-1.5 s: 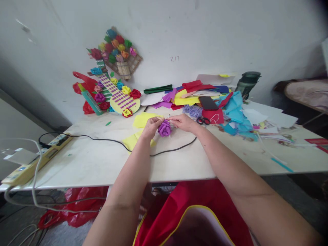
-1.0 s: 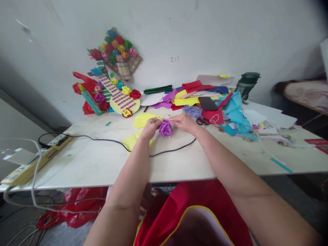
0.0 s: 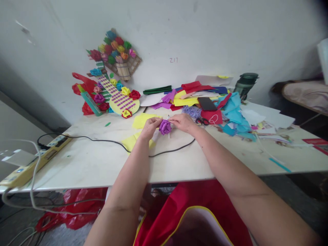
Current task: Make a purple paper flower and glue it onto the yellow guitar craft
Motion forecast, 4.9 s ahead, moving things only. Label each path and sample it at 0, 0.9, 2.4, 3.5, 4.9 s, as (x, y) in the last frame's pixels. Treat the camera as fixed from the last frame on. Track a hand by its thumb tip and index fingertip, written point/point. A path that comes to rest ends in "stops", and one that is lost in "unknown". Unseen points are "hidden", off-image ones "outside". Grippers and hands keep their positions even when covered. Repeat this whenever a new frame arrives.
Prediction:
purple paper flower: (165, 127) (166, 124) (165, 120) (166, 123) (156, 117)
white hot glue gun: (170, 133) (170, 133) (170, 133) (170, 133) (175, 119)
thin wooden stick: (171, 121) (171, 118) hidden (171, 118) (150, 113)
right hand: (170, 121)/(167, 121) (171, 119)/(167, 118) (172, 117)/(167, 115) (170, 119)/(167, 118) (181, 123)/(181, 121)

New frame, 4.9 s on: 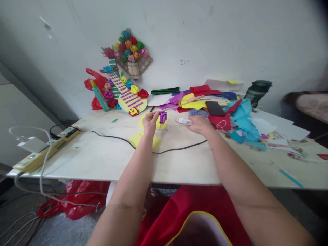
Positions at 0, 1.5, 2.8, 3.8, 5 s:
purple paper flower: (163, 117) (167, 120) (165, 120) (164, 117) (171, 125)
white hot glue gun: (183, 121) (190, 112) (190, 112) (180, 125) (182, 128)
thin wooden stick: (158, 113) (163, 115) (161, 115) (160, 114) (179, 121)
left hand: (158, 112)/(159, 113) (164, 113)/(164, 117) (162, 113)/(162, 116) (161, 113)/(160, 113) (170, 119)/(169, 119)
right hand: (188, 125)/(188, 123) (184, 121)/(183, 115) (185, 120)/(184, 115) (185, 128)/(181, 120) (179, 125)/(175, 121)

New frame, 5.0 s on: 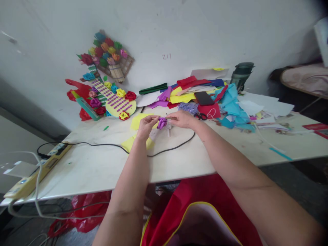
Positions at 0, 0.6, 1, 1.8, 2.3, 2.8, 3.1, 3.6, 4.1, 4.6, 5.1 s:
purple paper flower: (162, 123) (161, 123) (162, 121) (160, 121) (159, 122) (158, 121) (158, 121) (157, 120) (153, 118) stops
thin wooden stick: (169, 118) (169, 118) (169, 117) (168, 117) (167, 116) (165, 115) (165, 114) (165, 115) (164, 113) (181, 111) (186, 115)
left hand: (159, 118)/(159, 118) (159, 117)/(159, 118) (163, 125)/(159, 112) (161, 123)/(161, 118) (160, 122)/(160, 116) (159, 120)/(158, 116) (158, 120)/(157, 116) (157, 120)/(156, 113) (153, 118)/(150, 112) stops
right hand: (169, 121)/(165, 118) (168, 121)/(164, 117) (169, 119)/(163, 116) (169, 119)/(163, 116) (170, 118)/(162, 115) (169, 117)/(161, 114) (171, 116)/(161, 113) (170, 116)/(167, 114) (174, 114)/(171, 113) (187, 113)/(187, 113) (188, 116)/(188, 114)

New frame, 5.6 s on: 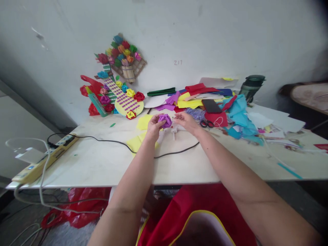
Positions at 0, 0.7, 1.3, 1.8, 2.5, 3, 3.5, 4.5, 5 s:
purple paper flower: (165, 121) (169, 124) (170, 125) (172, 120) (167, 120) stops
yellow guitar craft: (125, 101) (125, 101) (125, 101) (125, 101) (125, 101) (125, 101) (126, 103) (120, 95) (138, 106)
left hand: (166, 121)/(163, 115) (166, 119)/(168, 119) (166, 122)/(166, 118) (146, 112)/(145, 113) (122, 119)/(120, 119) (123, 115)/(121, 114) (124, 111)/(124, 112) (118, 109)/(119, 110) (133, 119)/(133, 123)
right hand: (173, 120)/(174, 116) (172, 124)/(170, 118) (170, 124)/(170, 118) (173, 119)/(171, 113) (168, 110)/(168, 108) (166, 108)/(165, 108) (160, 113)/(159, 113) (186, 122)/(183, 116) (183, 131)/(180, 126)

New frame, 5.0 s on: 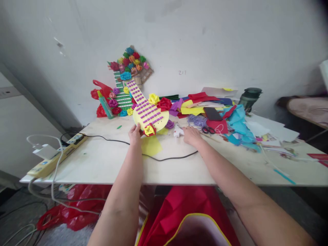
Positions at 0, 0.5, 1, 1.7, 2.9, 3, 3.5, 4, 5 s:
white hot glue gun: (179, 131) (185, 122) stops
right hand: (186, 136)/(183, 131) (184, 128)/(187, 125) (180, 129)/(182, 130) (179, 129)/(181, 128) stops

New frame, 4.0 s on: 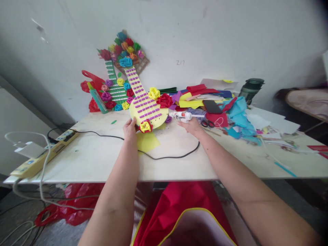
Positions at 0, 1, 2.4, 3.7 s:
yellow guitar craft: (145, 106) (146, 106) (145, 106) (139, 104)

